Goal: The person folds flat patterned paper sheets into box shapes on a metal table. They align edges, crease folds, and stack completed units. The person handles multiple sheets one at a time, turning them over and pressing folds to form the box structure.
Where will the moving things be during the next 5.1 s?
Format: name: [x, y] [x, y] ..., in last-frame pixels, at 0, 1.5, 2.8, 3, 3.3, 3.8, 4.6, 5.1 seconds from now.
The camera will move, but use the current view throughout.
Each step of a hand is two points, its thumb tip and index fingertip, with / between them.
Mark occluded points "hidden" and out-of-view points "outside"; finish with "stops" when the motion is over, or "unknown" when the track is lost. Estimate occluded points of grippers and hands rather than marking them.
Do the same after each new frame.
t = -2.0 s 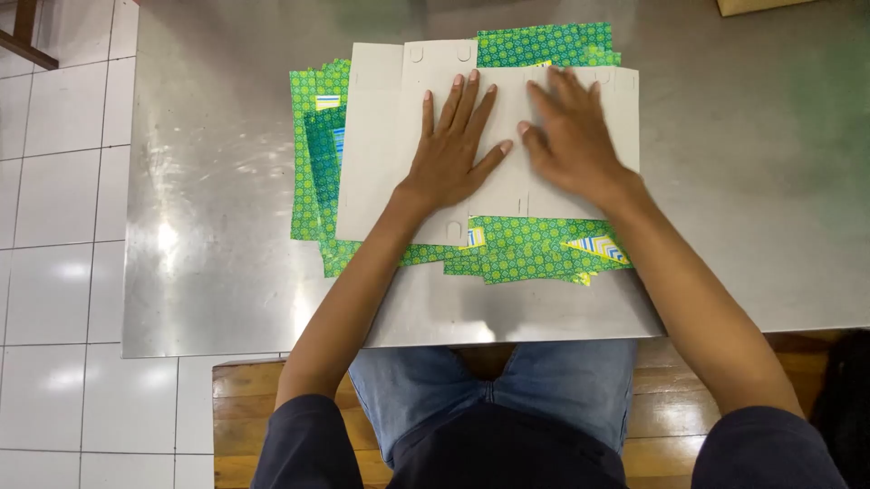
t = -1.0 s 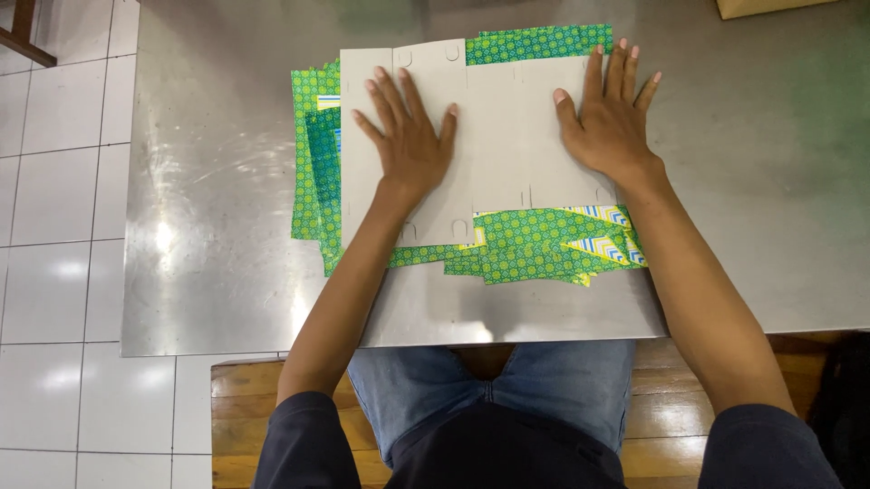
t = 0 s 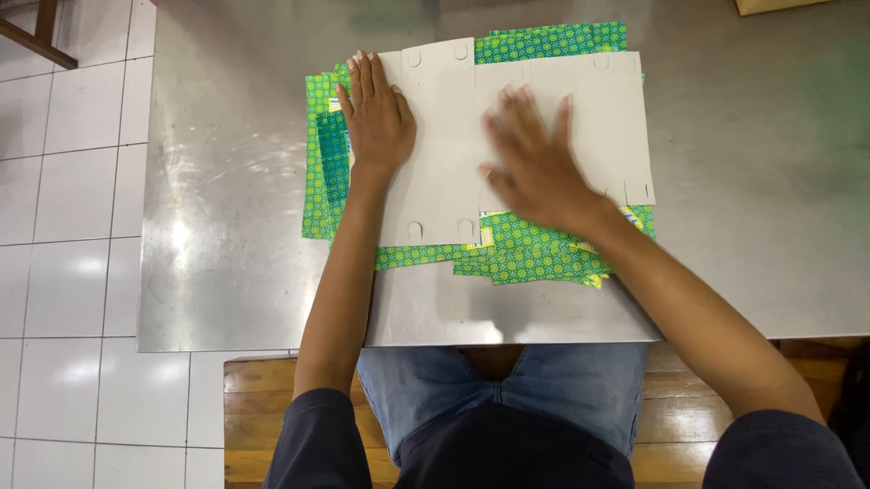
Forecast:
green patterned box sheet with grey back: [492, 140] [468, 149] [444, 161] [444, 158] [443, 161] [442, 165] [437, 165] [429, 165]
left hand: [392, 90]/[372, 54] [502, 116]/[461, 57] [546, 168]/[528, 100] [546, 168]/[525, 98] [548, 183]/[524, 97] [543, 199]/[522, 97] [536, 205]/[519, 95] [540, 177]/[526, 88]
right hand: [484, 168]/[487, 119] [629, 90]/[608, 88] [589, 111]/[583, 100] [587, 110]/[590, 80] [587, 99]/[587, 62] [582, 100]/[576, 76] [575, 81]/[577, 83] [541, 137]/[539, 112]

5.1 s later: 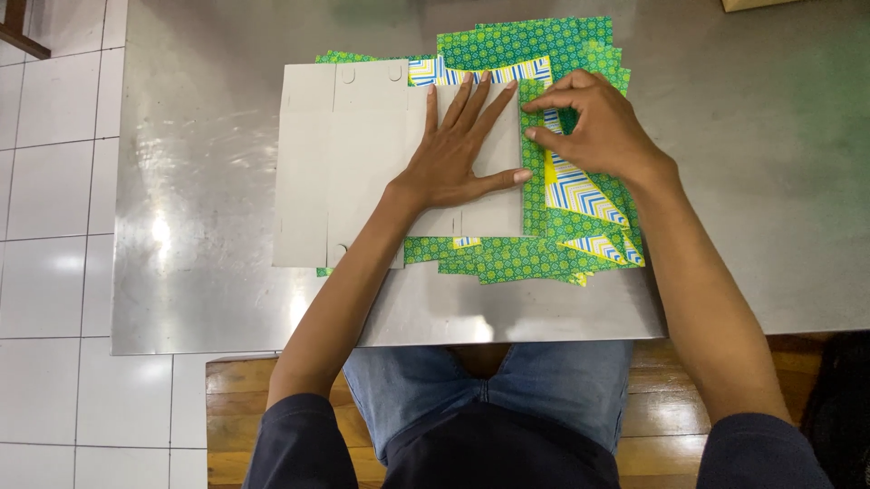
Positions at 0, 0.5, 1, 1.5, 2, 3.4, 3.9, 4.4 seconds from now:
left hand: [527, 175]/[513, 84] [529, 198]/[518, 98] [523, 215]/[517, 99] [523, 214]/[519, 100] [523, 213]/[518, 101] [527, 210]/[518, 106] [525, 201]/[515, 108] [527, 201]/[512, 104]
right hand: [529, 134]/[526, 109] [514, 126]/[535, 68] [515, 239]/[532, 172] [526, 242]/[536, 180] [510, 178]/[533, 115] [523, 244]/[542, 190] [514, 183]/[534, 134] [508, 121]/[524, 67]

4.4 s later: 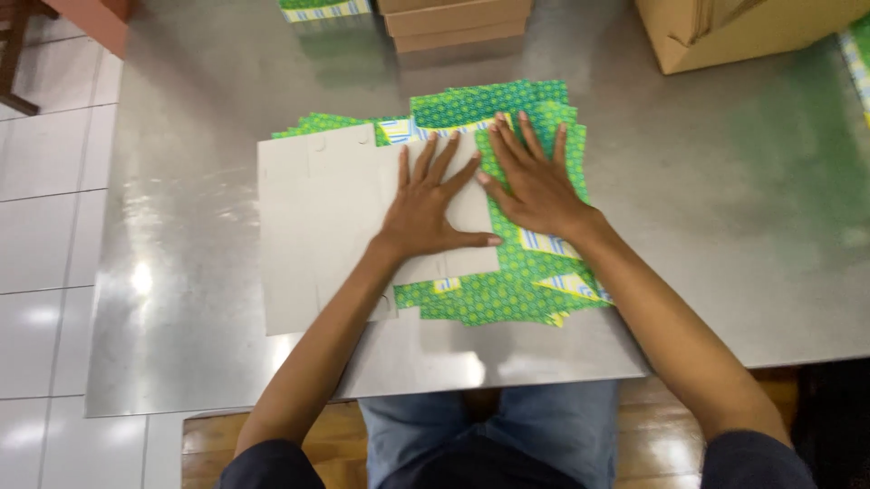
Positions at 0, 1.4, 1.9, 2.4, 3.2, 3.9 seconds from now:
left hand: [501, 245]/[482, 158] [499, 229]/[483, 155] [497, 229]/[482, 155] [496, 230]/[482, 156] [492, 210]/[481, 157] [493, 212]/[483, 158]
right hand: [478, 174]/[490, 125] [477, 259]/[505, 212] [475, 251]/[502, 203] [478, 197]/[493, 153] [491, 264]/[505, 216] [491, 259]/[504, 212]

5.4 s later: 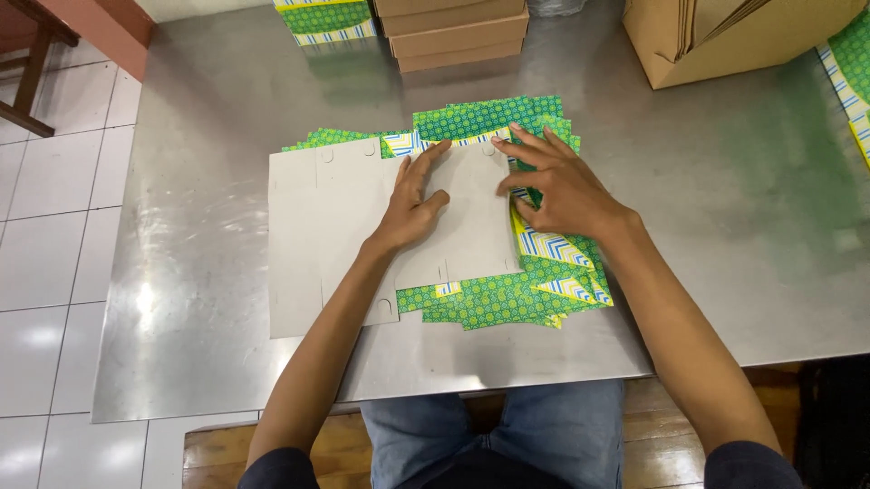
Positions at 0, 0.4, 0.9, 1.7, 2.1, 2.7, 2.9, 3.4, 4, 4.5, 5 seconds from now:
green patterned box sheet with grey back: [401, 223] [401, 221] [431, 214] [415, 174] [423, 201] [406, 219] stops
left hand: [441, 199]/[451, 143] [429, 187]/[435, 134] [330, 158]/[352, 133] [243, 118]/[258, 97] [268, 133]/[242, 118] [497, 237]/[495, 184] [497, 235]/[496, 181] [498, 244]/[490, 178] [506, 244]/[493, 177] [494, 220]/[493, 178] [501, 238]/[490, 179]
right hand: [517, 201]/[503, 197] [503, 193]/[499, 176] [529, 176]/[525, 147] [533, 141]/[571, 180] [510, 175]/[552, 175] [509, 193]/[532, 186] [518, 168]/[519, 174] [495, 197]/[497, 144] [504, 198]/[496, 162] [525, 275]/[510, 268] [499, 203]/[526, 167]

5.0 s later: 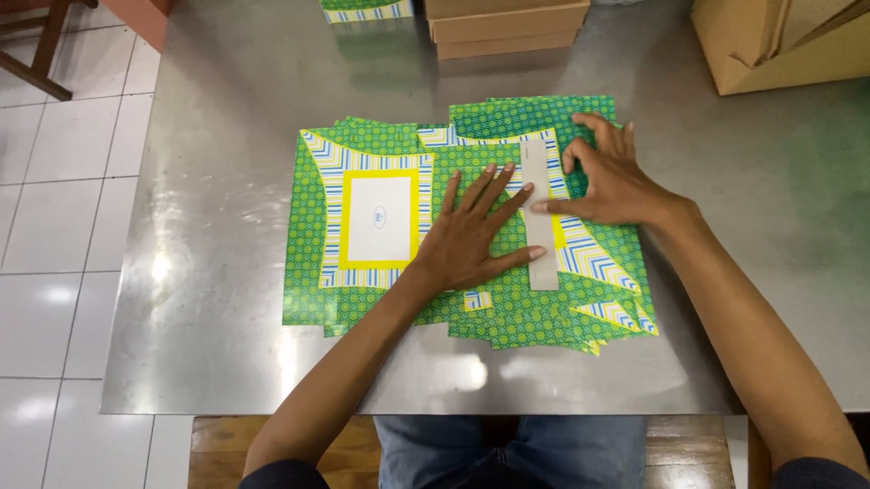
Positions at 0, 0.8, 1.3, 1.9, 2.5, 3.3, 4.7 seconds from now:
green patterned box sheet with grey back: [435, 220] [434, 217] [434, 221] [447, 220] [405, 219] [441, 142] [416, 202]
left hand: [543, 256]/[533, 187] [537, 244]/[529, 182] [520, 225]/[520, 171] [485, 180]/[508, 162] [458, 233]/[498, 242] [456, 203]/[454, 199] [522, 235]/[513, 181]
right hand: [539, 214]/[572, 176] [547, 225]/[566, 176] [519, 245]/[540, 180] [573, 180]/[567, 140] [586, 188]/[611, 168] [616, 148]/[618, 161] [555, 239]/[545, 187]

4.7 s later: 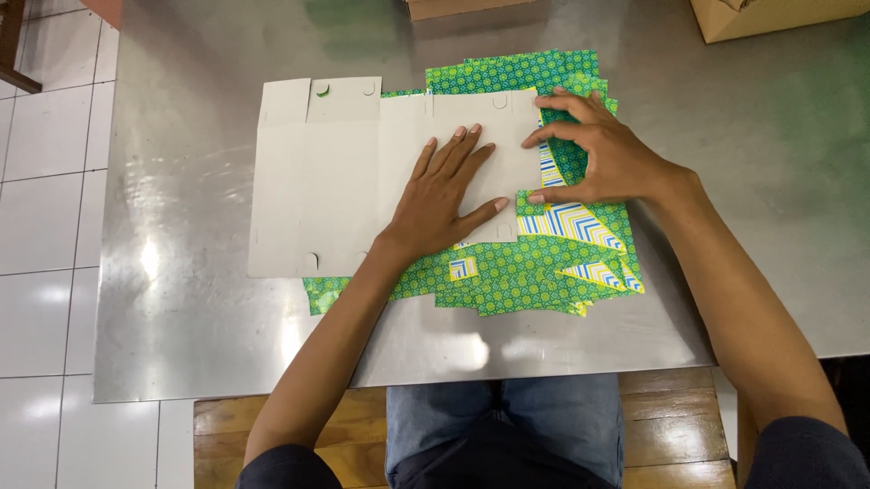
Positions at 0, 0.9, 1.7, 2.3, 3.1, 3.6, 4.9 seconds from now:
left hand: [504, 202]/[493, 147] [509, 202]/[505, 153] [506, 213]/[532, 193] [507, 213]/[530, 193] [498, 210]/[530, 195] [500, 209]/[530, 197] [506, 220]/[527, 204]
right hand: [538, 205]/[526, 151] [527, 219]/[518, 129] [542, 216]/[518, 129] [525, 217]/[515, 120] [543, 210]/[521, 128] [523, 216]/[515, 128] [527, 169]/[520, 117]

